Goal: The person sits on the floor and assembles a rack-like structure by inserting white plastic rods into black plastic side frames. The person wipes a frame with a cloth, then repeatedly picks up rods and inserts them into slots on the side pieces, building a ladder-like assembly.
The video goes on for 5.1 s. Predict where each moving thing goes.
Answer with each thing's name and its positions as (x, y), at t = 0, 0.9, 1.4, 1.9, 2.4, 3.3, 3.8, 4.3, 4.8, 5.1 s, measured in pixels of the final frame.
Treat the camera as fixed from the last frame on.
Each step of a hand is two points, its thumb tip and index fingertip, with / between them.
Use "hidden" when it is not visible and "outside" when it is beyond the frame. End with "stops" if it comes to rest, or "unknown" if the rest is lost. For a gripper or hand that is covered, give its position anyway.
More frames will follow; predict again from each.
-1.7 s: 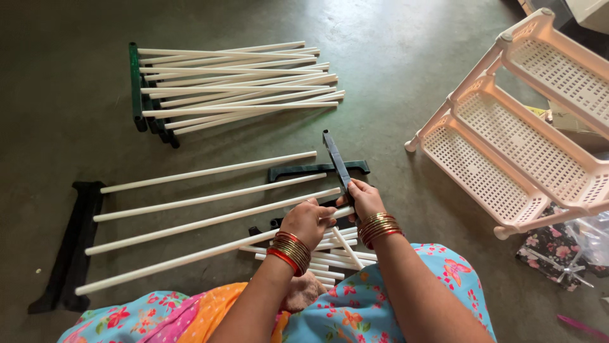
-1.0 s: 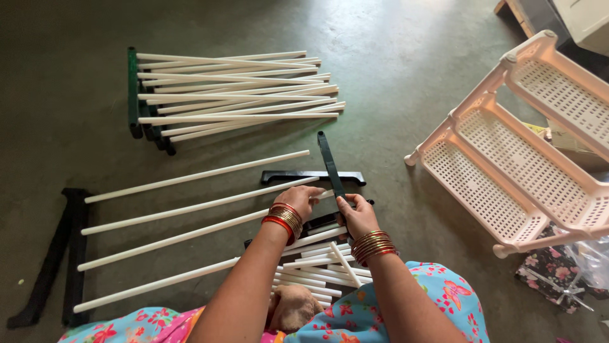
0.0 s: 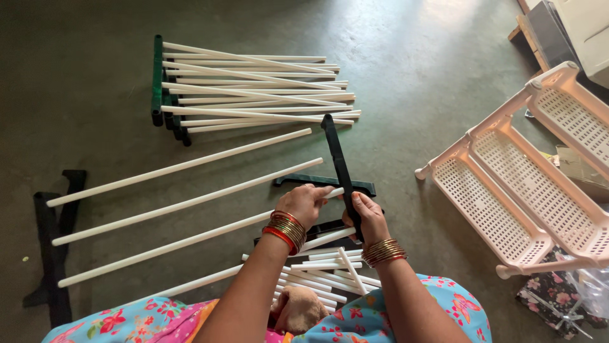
black plastic side frame: (344, 179) (356, 163) (353, 160) (345, 162) (343, 165) (349, 205) (350, 200) (348, 208) (350, 215) (348, 216)
rack shelf of four white rods in a black side frame: (190, 221) (155, 215) (159, 210) (161, 216) (195, 212) (202, 227) (199, 231) (207, 231) stops
left hand: (323, 199)/(334, 188) (331, 193)/(346, 180) (330, 198)/(343, 188) (342, 193)/(335, 182) (294, 151)/(293, 149) (315, 178)/(314, 173) (308, 188)/(327, 173) (305, 179)/(314, 170) (308, 192)/(315, 181) (308, 187)/(315, 175)
right hand: (356, 192)/(341, 197) (368, 186)/(354, 190) (367, 188)/(348, 187) (348, 197)/(341, 198) (344, 199)/(337, 199) (338, 183)/(335, 175) (338, 183)/(335, 180) (335, 186)/(335, 173) (336, 183)/(335, 180) (334, 186)/(333, 185)

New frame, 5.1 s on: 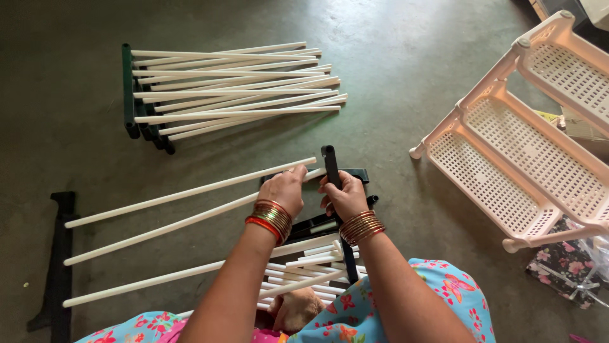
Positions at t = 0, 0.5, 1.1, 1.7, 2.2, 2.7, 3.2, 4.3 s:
rack shelf of four white rods in a black side frame: (200, 242) (198, 248) (194, 250) (195, 250) (195, 251) (194, 253) stops
left hand: (294, 188)/(301, 175) (294, 203)/(310, 192) (290, 204)/(307, 191) (288, 205)/(306, 193) (288, 208)/(306, 195) (286, 210)/(307, 195) (287, 211)/(306, 196) (300, 204)/(299, 188)
right hand: (323, 184)/(322, 182) (333, 171)/(324, 172) (324, 180)/(318, 172) (329, 173)/(316, 172) (333, 171)/(318, 172) (333, 170)/(318, 172) (332, 170)/(316, 173) (322, 182)/(316, 173)

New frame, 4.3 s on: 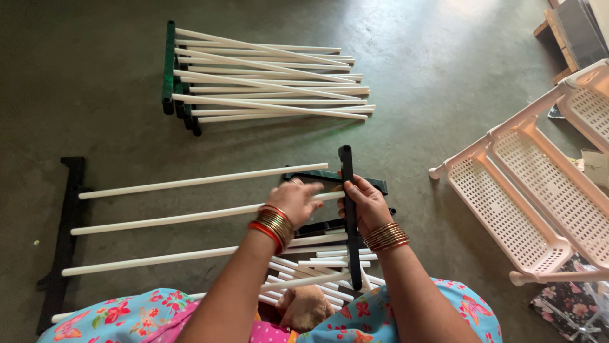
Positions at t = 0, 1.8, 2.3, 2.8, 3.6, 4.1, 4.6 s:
black plastic side frame: (351, 217) (399, 170) (394, 178) (392, 182) (396, 182) (387, 178) (377, 181)
rack shelf of four white rods in a black side frame: (207, 234) (216, 202) (217, 200) (216, 203) (226, 216) (212, 215) (205, 218)
right hand: (347, 184)/(340, 175) (418, 155)/(397, 141) (411, 160)/(390, 151) (410, 165)/(390, 156) (413, 164)/(391, 167) (376, 176)/(378, 159) (367, 181)/(375, 153)

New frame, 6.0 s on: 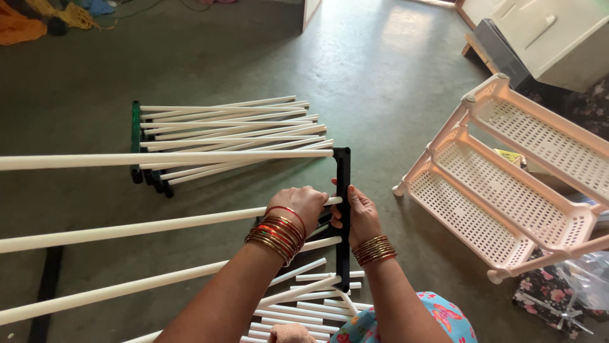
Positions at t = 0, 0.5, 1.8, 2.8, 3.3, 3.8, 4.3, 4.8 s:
black plastic side frame: (344, 219) (345, 216) (344, 209) (348, 208) (347, 208) (351, 225) stops
rack shelf of four white rods in a black side frame: (171, 248) (173, 234) (168, 235) (170, 237) (167, 241) (187, 257) (189, 262) (188, 263)
left hand: (314, 208)/(319, 205) (322, 207)/(320, 205) (311, 197)/(317, 194) (314, 201)/(319, 197) (316, 201)/(317, 200) (331, 218)/(330, 212) (303, 191)/(323, 175) (307, 192)/(320, 177)

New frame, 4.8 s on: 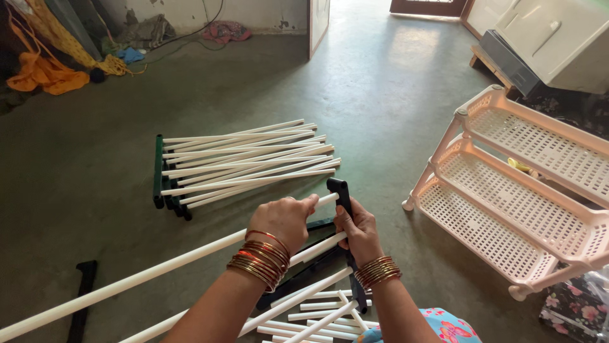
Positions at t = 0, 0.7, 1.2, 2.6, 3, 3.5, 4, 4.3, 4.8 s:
black plastic side frame: (350, 246) (350, 244) (334, 249) (341, 253) stops
rack shelf of four white rods in a black side frame: (190, 291) (192, 289) (194, 292) (189, 306) stops
left hand: (301, 217)/(315, 201) (306, 209)/(314, 206) (329, 218)/(337, 198) (290, 225)/(300, 214) (289, 224)/(306, 206) stops
right hand: (338, 206)/(332, 201) (338, 206)/(332, 201) (327, 211)/(322, 209) (325, 212)/(317, 211) (326, 211)/(318, 219) (324, 211)/(325, 224) (322, 213)/(323, 223) (320, 215)/(323, 226) (319, 213)/(319, 222)

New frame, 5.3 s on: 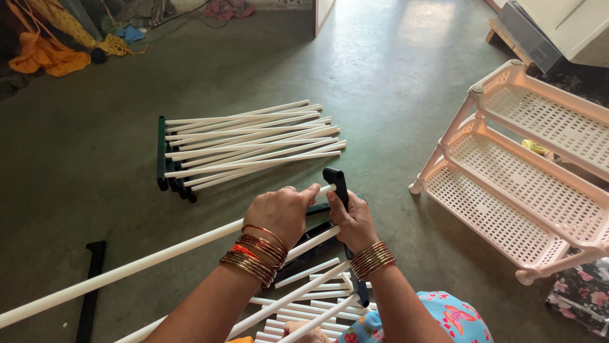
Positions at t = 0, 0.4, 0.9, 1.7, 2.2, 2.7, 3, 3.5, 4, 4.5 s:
black plastic side frame: (349, 237) (354, 233) hidden hidden hidden hidden hidden hidden (308, 232) (313, 191)
rack shelf of four white rods in a black side frame: (195, 286) (200, 311) (208, 320) outside outside outside outside outside (181, 299) (198, 243)
left hand: (302, 203)/(317, 185) (67, 234)/(48, 197) outside outside outside outside outside outside outside (43, 232)/(43, 242)
right hand: (332, 194)/(330, 205) (342, 186)/(346, 205) unknown

